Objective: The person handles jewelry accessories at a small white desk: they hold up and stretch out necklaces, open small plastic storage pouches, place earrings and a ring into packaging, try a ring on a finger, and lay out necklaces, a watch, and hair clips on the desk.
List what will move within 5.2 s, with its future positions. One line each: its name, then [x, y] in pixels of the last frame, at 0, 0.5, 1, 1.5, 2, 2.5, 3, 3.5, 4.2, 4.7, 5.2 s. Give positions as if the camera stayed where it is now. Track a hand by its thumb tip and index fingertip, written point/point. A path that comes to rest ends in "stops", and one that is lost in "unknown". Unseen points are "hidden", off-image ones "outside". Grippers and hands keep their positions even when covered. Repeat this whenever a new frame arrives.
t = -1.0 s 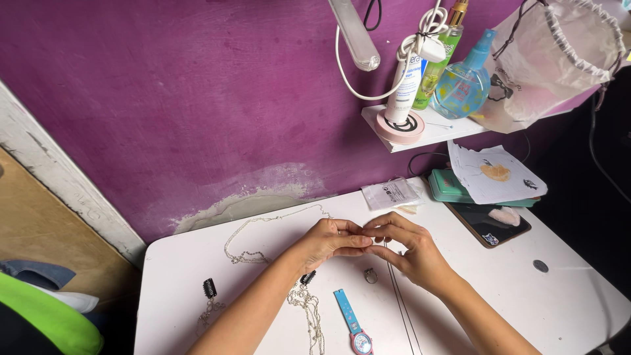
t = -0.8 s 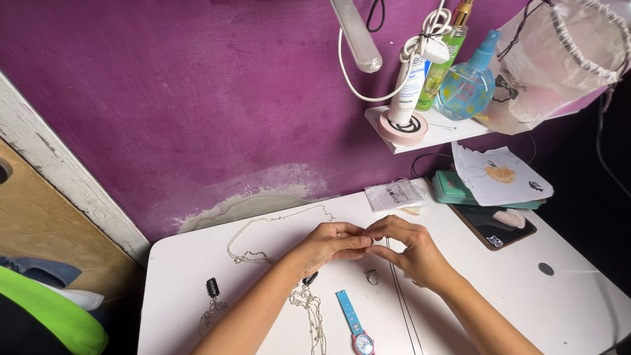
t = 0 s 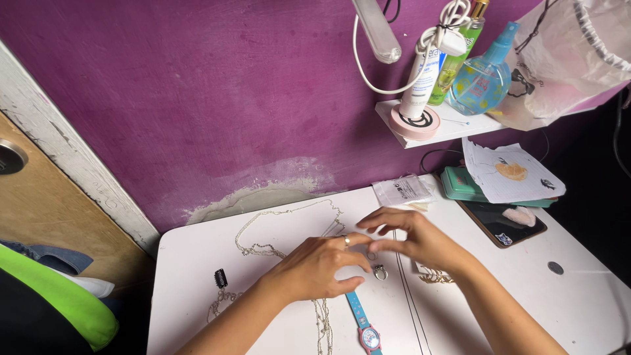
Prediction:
silver band ring: [347, 241] [374, 242] [366, 240] [359, 238] [351, 237] stops
silver hair chain with black clips: [319, 310] [319, 310] [319, 310] [319, 310] [319, 310] [319, 310] [319, 310] [319, 310] [319, 310] [213, 297] [216, 297]
left hand: [357, 284]/[361, 273] [363, 301]/[368, 288] [315, 246]/[320, 240] [271, 255]/[275, 252] [268, 309]/[267, 272] [291, 316]/[274, 262] [291, 237]/[264, 204] [267, 235]/[251, 199] [213, 286]/[211, 264] [218, 287]/[213, 262] [220, 287]/[220, 262]
right hand: [372, 251]/[363, 230] [377, 254]/[368, 238] [363, 241]/[362, 235] [339, 243]/[328, 229] [335, 305]/[319, 268] [376, 241]/[382, 209] [357, 270]/[385, 220] [392, 246]/[416, 210] [327, 279]/[319, 269] [319, 264]/[315, 258] [319, 268]/[306, 254]

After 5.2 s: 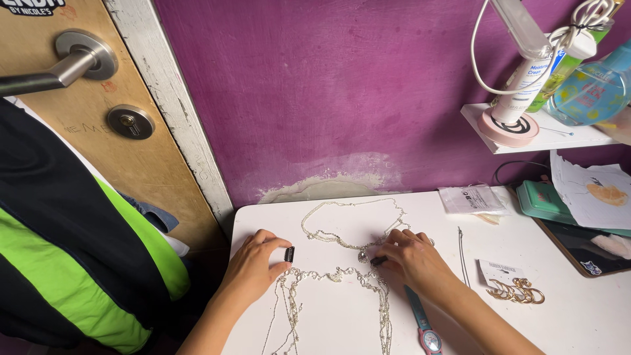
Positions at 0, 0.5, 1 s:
silver hair chain with black clips: [334, 275] [352, 268] [436, 207]
left hand: [289, 268]/[289, 245] [283, 258]/[274, 251] [298, 192]/[280, 179]
right hand: [384, 268]/[372, 252] [418, 261]/[419, 257] [563, 186]/[557, 182]

